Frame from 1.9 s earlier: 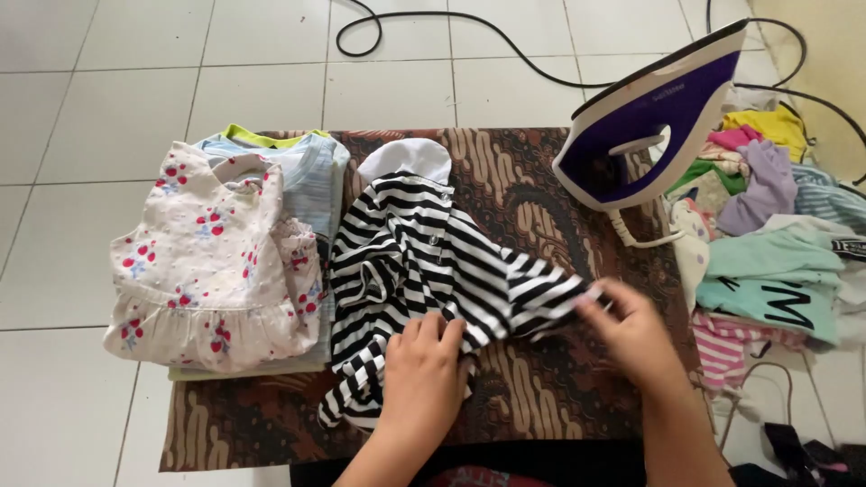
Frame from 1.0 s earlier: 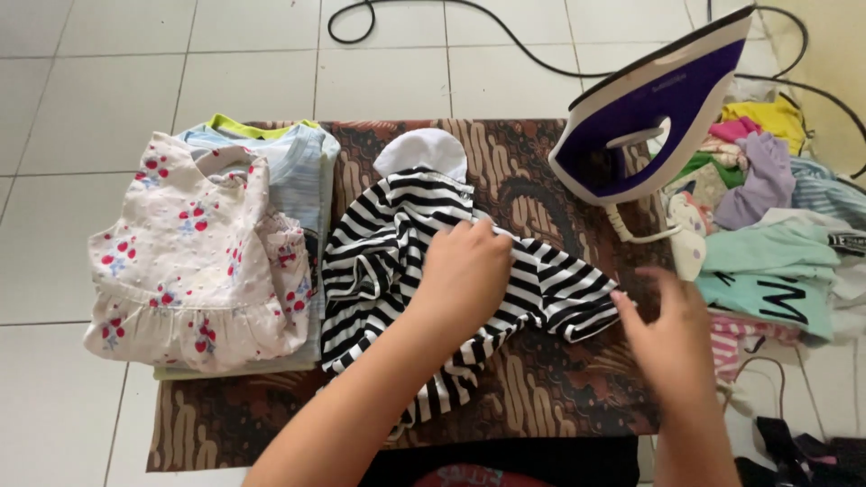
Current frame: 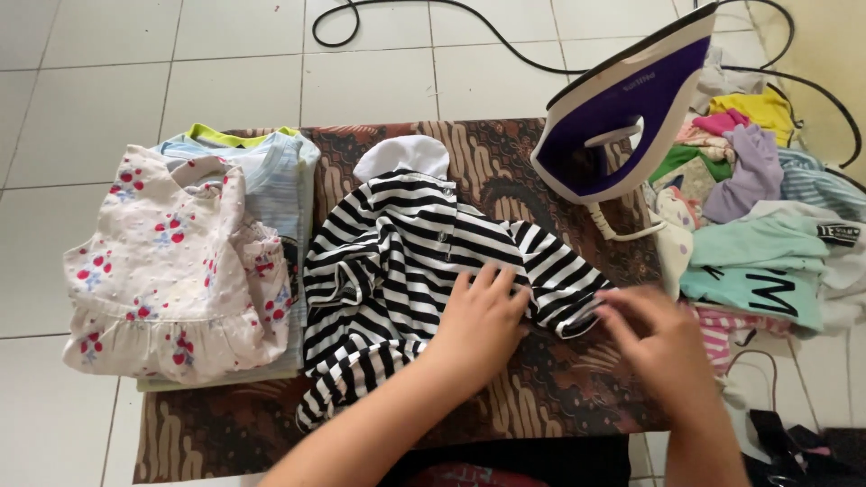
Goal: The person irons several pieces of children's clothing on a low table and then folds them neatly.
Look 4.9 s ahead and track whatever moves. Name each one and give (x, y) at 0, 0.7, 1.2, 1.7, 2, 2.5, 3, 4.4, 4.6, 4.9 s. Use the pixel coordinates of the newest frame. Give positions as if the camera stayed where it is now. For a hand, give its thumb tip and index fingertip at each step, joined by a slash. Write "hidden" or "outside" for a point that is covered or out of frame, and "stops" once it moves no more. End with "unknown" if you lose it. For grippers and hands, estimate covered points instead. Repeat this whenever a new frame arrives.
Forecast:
black and white striped shirt: (426, 281) (422, 287) (418, 290) (417, 285) (417, 287) (418, 288) (417, 287) (427, 284) (424, 289) (431, 302)
purple and white iron: (622, 119) (637, 130) (588, 303) (585, 293) (589, 297) (582, 292) (577, 282) (643, 130) stops
left hand: (526, 329)/(527, 292) (516, 365)/(513, 313) (516, 365)/(513, 312) (517, 363)/(514, 313) (517, 364)/(515, 315) (518, 364)/(514, 314) (517, 364)/(513, 313) (503, 350)/(480, 335) (497, 347)/(486, 353) (503, 400)/(489, 383)
right hand: (598, 318)/(596, 300) (686, 142)/(687, 147) (593, 267)/(613, 249) (589, 256)/(611, 262) (591, 270)/(605, 263) (587, 259)/(608, 257) (584, 243)/(609, 246) (626, 262)/(627, 253) (536, 347)/(520, 296) (549, 321)/(544, 305)

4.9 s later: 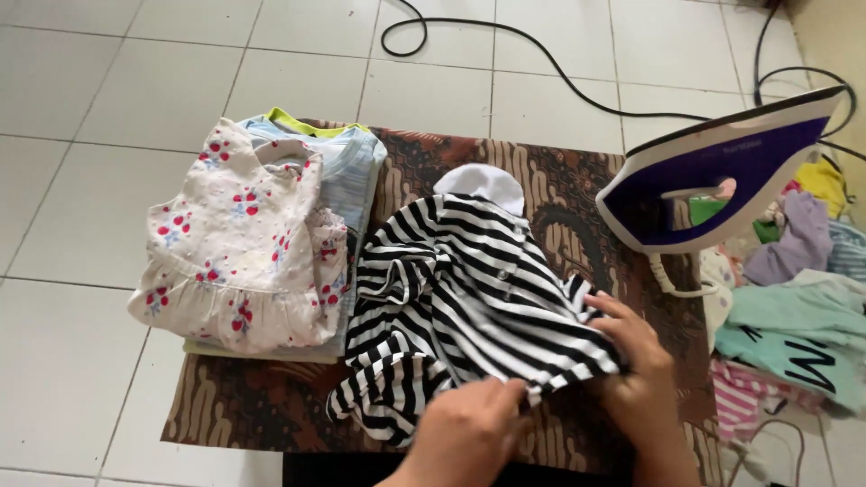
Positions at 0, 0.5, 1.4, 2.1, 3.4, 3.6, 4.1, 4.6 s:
black and white striped shirt: (471, 311) (498, 343) (498, 291) (492, 261) (506, 281) (487, 303) (485, 296) (468, 233)
left hand: (530, 420)/(520, 401) (350, 436)/(372, 357) (360, 352)/(373, 283) (346, 351)/(369, 337) (340, 398)/(377, 361) (353, 477)/(381, 402) (410, 293)/(394, 235) (334, 202)/(332, 156)
right hand: (588, 348)/(583, 332) (621, 357)/(621, 306) (634, 304)/(627, 268) (664, 357)/(662, 304) (716, 346)/(719, 318) (663, 423)/(653, 365) (567, 210)/(595, 191) (633, 192)/(639, 173)

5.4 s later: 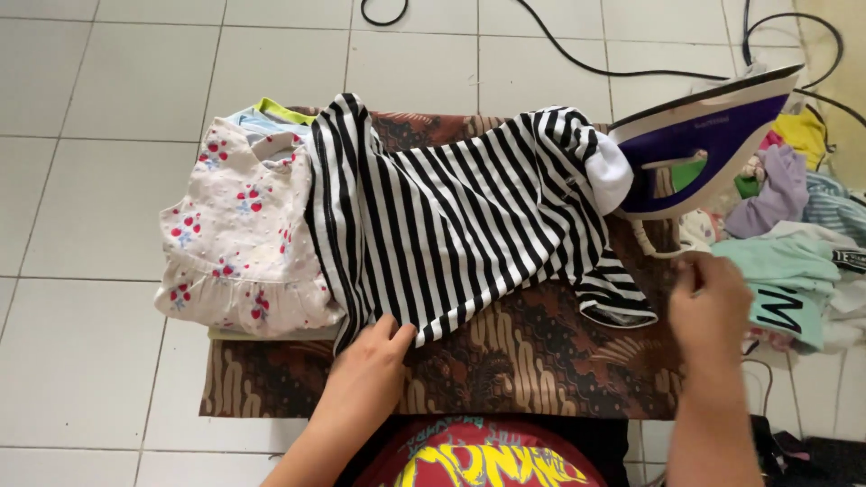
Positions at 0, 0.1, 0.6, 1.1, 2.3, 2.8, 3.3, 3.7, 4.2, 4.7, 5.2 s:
black and white striped shirt: (460, 223) (460, 226) (470, 236) (481, 248) (481, 235) (475, 230) (483, 229) (485, 235) (482, 240) stops
purple and white iron: (700, 149) (700, 149) (700, 149) (700, 149) (546, 308) (512, 291) (481, 291) (463, 309) (472, 324) (546, 293) (579, 284)
left hand: (387, 367)/(401, 352) (389, 367)/(403, 349) (386, 375)/(425, 334) (462, 354)/(467, 321) (394, 342)/(370, 364) (362, 363)/(350, 369) (381, 395)/(383, 391) (370, 401)/(355, 383) (356, 364)/(364, 364) (363, 364)/(367, 349) (468, 398)/(457, 369)
right hand: (687, 269)/(678, 264) (652, 284)/(646, 272) (670, 273)/(656, 250) (691, 215)/(728, 180) (545, 313)/(550, 278) (509, 301)/(507, 270) (467, 295)/(485, 274) (447, 333)/(442, 299) (454, 369)/(454, 346) (544, 314)/(536, 282) (572, 293)/(570, 259)

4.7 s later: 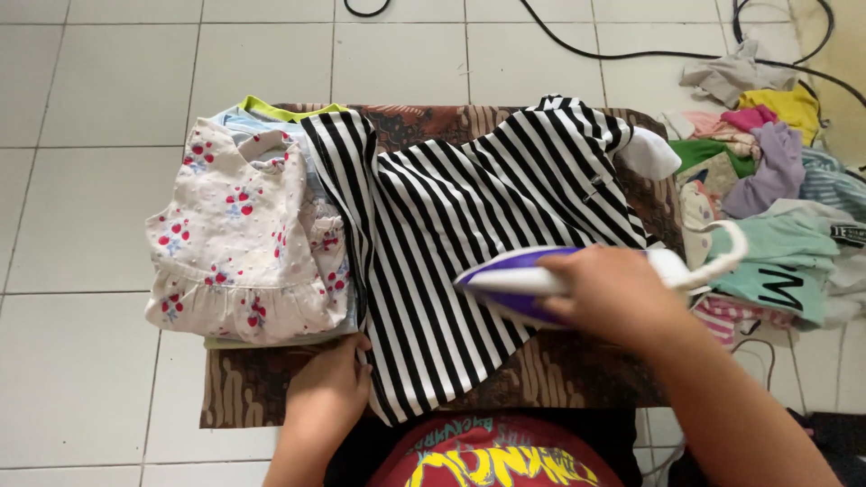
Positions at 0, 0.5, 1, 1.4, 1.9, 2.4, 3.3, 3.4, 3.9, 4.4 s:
black and white striped shirt: (480, 237) (476, 236) (471, 234) (477, 227) (455, 227) (441, 224) (437, 236) (445, 238) (457, 239) (494, 240)
purple and white iron: (548, 287) (579, 276) (582, 283) (667, 219) (708, 198) (723, 164) (680, 131) stops
left hand: (364, 368)/(367, 352) (472, 396)/(460, 367) (468, 350)/(470, 354) (329, 315)/(324, 302) (543, 294)/(525, 236) (425, 269)/(434, 273) (491, 299)/(488, 276) (509, 301)/(504, 277) (474, 326)/(471, 287) (337, 390)/(347, 346)
right hand: (546, 308)/(536, 275) (573, 285)/(569, 250) (564, 284)/(563, 250) (681, 216)/(687, 200) (741, 198)/(739, 206) (756, 174)/(745, 195) (694, 221)/(745, 207) (626, 267)/(635, 238) (585, 285)/(574, 238) (718, 271)/(737, 250)

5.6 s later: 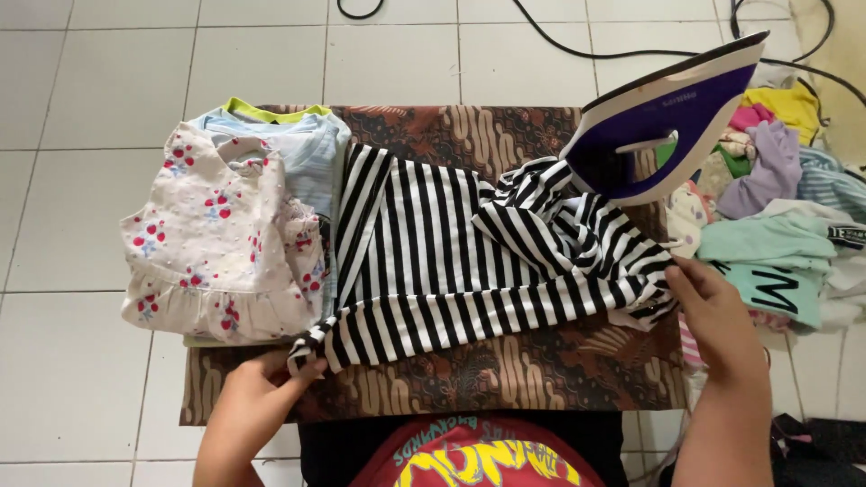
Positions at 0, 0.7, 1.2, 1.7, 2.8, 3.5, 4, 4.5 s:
black and white striped shirt: (474, 268) (484, 268) (483, 285) (481, 283) (490, 282) (489, 282) (495, 273) (506, 268)
purple and white iron: (659, 129) (659, 129) (659, 129) (659, 129) (671, 102) (666, 96) stops
left hand: (321, 364)/(311, 385) (295, 357)/(308, 366) (311, 360)/(297, 380) (322, 366)/(300, 383) (458, 308)/(456, 284) (459, 310)/(452, 286) (498, 362)/(499, 332) (416, 358)/(422, 337)
right hand: (670, 267)/(668, 260) (704, 284)/(691, 273) (672, 300)/(683, 282) (666, 278)/(672, 273) (661, 151)/(703, 116) (648, 202)/(664, 191) (654, 228)/(681, 215) (677, 301)/(686, 312)

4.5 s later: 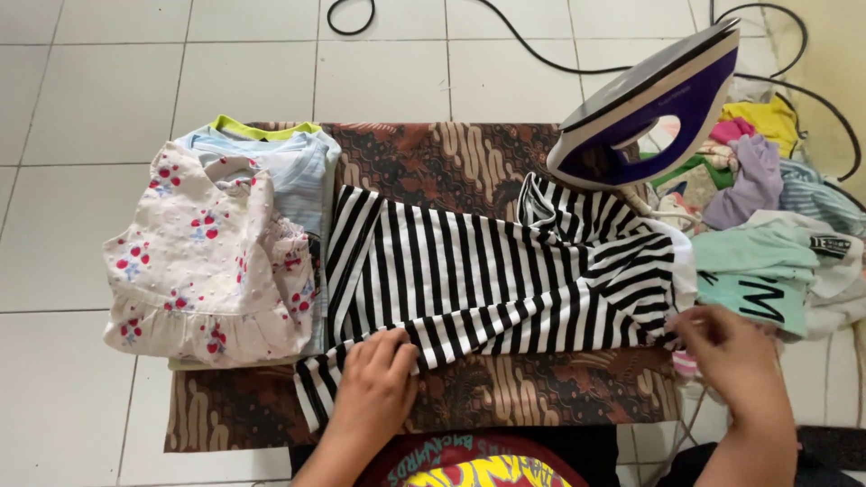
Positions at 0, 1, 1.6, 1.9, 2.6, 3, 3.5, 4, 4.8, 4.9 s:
black and white striped shirt: (498, 284) (499, 306) (507, 301) (510, 301) (506, 299) (515, 316) (512, 323) (511, 322) (516, 322) (510, 327)
left hand: (410, 377)/(415, 355) (366, 347)/(364, 356) (405, 264)/(400, 244) (403, 231)/(372, 195) (306, 260)/(326, 188) (323, 315)/(341, 300) (338, 398)/(379, 379) (369, 346)/(374, 300) (362, 365)/(361, 339) (349, 365)/(347, 333)
right hand: (667, 315)/(676, 325) (634, 307)/(625, 274) (642, 256)/(639, 248) (579, 209)/(566, 185) (652, 207)/(642, 192) (709, 275)/(689, 262) (655, 266)/(653, 263) (654, 269)/(680, 273) (690, 279)/(707, 279) (689, 277)/(703, 274)

